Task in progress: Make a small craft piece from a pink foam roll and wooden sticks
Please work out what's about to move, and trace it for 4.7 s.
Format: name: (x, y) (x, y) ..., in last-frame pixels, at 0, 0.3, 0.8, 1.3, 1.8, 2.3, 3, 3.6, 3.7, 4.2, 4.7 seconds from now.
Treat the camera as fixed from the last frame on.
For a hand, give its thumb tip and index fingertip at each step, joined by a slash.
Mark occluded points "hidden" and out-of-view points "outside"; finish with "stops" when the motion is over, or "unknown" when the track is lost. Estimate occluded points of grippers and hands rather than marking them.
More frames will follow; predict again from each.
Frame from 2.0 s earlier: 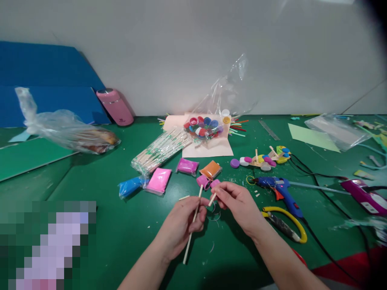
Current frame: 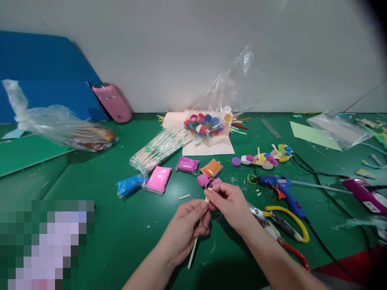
long wooden stick: (198, 233) (198, 232) (198, 230) (198, 228) (193, 218) (185, 210) (190, 204) (199, 198) (198, 197) (193, 200) (198, 202)
short wooden stick piece: (207, 198) (208, 197) (208, 197) (208, 196) (213, 189) (209, 196) (203, 206) (203, 206) (203, 206) (203, 206) hidden
scissors with red and yellow handles: (269, 224) (269, 224) (269, 224) (269, 224) (269, 224) (269, 224) (270, 224) (270, 224) (270, 225) (264, 223) (244, 224)
left hand: (205, 199)/(209, 211) (203, 199)/(210, 205) (203, 199)/(211, 205) (204, 200)/(211, 206) (198, 194)/(204, 199) (187, 187)/(194, 189) (189, 188)/(196, 188) (201, 184)/(207, 191) (202, 184)/(207, 190) (197, 188)/(202, 193) (202, 195)/(207, 208)
right hand: (202, 190)/(207, 200) (203, 187)/(207, 197) (203, 186)/(207, 196) (204, 186)/(207, 196) (208, 180)/(208, 188) (198, 197)/(202, 204) (281, 235)/(274, 214) (281, 228)/(276, 218) (282, 228)/(276, 219) (270, 253)/(256, 212) (255, 256)/(240, 208)

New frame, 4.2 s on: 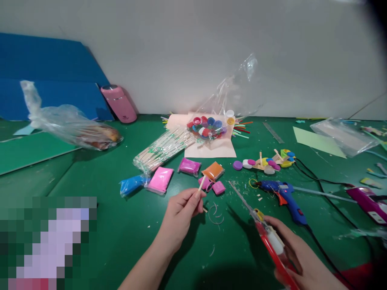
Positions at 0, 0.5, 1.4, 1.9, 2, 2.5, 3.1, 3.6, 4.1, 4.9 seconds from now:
long wooden stick: (195, 201) (200, 205) (203, 211) (200, 209) (201, 212) (202, 213) (205, 214) (207, 215) (207, 213) (208, 218)
scissors with red and yellow handles: (265, 229) (245, 229) (242, 227) (240, 225) (240, 228) (242, 229) (244, 231) (245, 232) stops
left hand: (199, 190)/(203, 196) (204, 197)/(208, 211) (208, 207)/(213, 223) (205, 205)/(209, 214) (206, 206)/(210, 214) (209, 204)/(207, 213) (211, 205)/(209, 214) (213, 204)/(209, 213) (213, 205)/(211, 214) (215, 209)/(212, 217)
right hand: (270, 260)/(257, 217) (255, 262)/(241, 212) (242, 242)/(235, 217) (240, 241)/(232, 219) (240, 243)/(233, 223) (239, 243)/(235, 230) (243, 244)/(241, 235) stops

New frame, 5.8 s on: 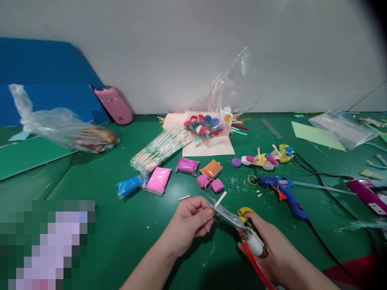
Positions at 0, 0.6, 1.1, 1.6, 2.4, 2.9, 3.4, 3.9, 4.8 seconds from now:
long wooden stick: (206, 217) (187, 201) (199, 214) (188, 214) (179, 204) (179, 203) (179, 202) (181, 202) (179, 207)
short wooden stick piece: hidden hidden hidden (217, 204) (213, 204) (204, 201) (202, 204) stops
scissors with red and yellow handles: (247, 230) (266, 226) (269, 225) stops
left hand: (212, 206)/(207, 214) (188, 186)/(189, 191) (211, 209)/(214, 213) (204, 207)/(207, 210) (189, 190)/(192, 188) (189, 189)/(192, 187) (189, 190)/(193, 187) (191, 185)/(195, 184) (185, 183)/(188, 181)
right hand: (239, 240)/(240, 234) (267, 235)/(265, 212) (227, 209)/(218, 196) (214, 205)/(208, 204) (212, 202)/(204, 205) (204, 201)/(201, 202) (219, 205)/(214, 203) (281, 239)/(274, 221) (197, 201)/(195, 203)

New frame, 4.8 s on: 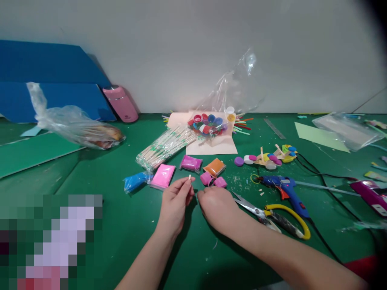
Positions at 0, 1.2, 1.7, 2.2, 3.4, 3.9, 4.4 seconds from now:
long wooden stick: (183, 201) (196, 203) (197, 203) (197, 206) (197, 201) (198, 201) (200, 205)
short wooden stick piece: hidden (203, 186) (203, 186) (204, 188) (205, 188) (206, 189) (211, 194)
left hand: (189, 179)/(192, 178) (200, 187)/(205, 184) (202, 187)/(205, 184) (203, 188)/(207, 187) (203, 185)/(208, 190) (204, 187)/(208, 191) (210, 192)/(214, 205)
right hand: (201, 197)/(198, 199) (201, 185)/(197, 183) (200, 184)/(198, 183) (201, 182)/(200, 185) (248, 201)/(242, 195) (285, 236)/(274, 210) (272, 245)/(266, 211)

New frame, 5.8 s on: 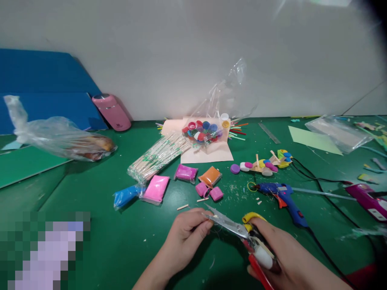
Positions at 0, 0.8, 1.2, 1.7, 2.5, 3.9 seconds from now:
long wooden stick: (196, 227) (197, 230) (196, 225) (201, 226) (204, 231) (185, 212)
short wooden stick piece: (211, 219) (213, 222) (209, 211) (211, 210) (212, 209) (201, 214)
scissors with red and yellow handles: (253, 241) (251, 243) (272, 236) (275, 241) stops
left hand: (209, 219)/(211, 237) (209, 218)/(210, 237) (205, 210)/(206, 228) (208, 208)/(215, 215) (206, 211)/(215, 217) (186, 199)/(191, 195)
right hand: (251, 257)/(242, 236) (244, 253)/(245, 245) (272, 244)/(268, 227) (232, 221)/(226, 212) (207, 194)/(210, 205) (205, 218)/(202, 211)

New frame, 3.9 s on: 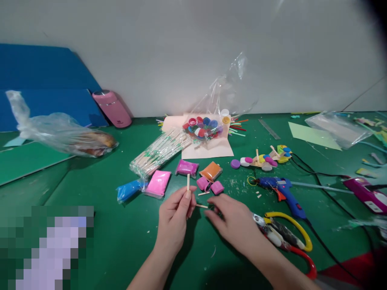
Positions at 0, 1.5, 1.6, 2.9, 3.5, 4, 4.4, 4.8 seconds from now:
long wooden stick: (187, 204) (202, 209) (202, 209) (201, 208) (202, 209) (205, 212) stops
scissors with red and yellow handles: (271, 230) hidden (239, 224) (237, 223) (240, 225) (242, 227) stops
left hand: (187, 192)/(193, 188) (204, 205)/(210, 213) (204, 205)/(210, 214) (205, 204)/(207, 209) (206, 205)/(205, 212) (209, 206)/(208, 213) stops

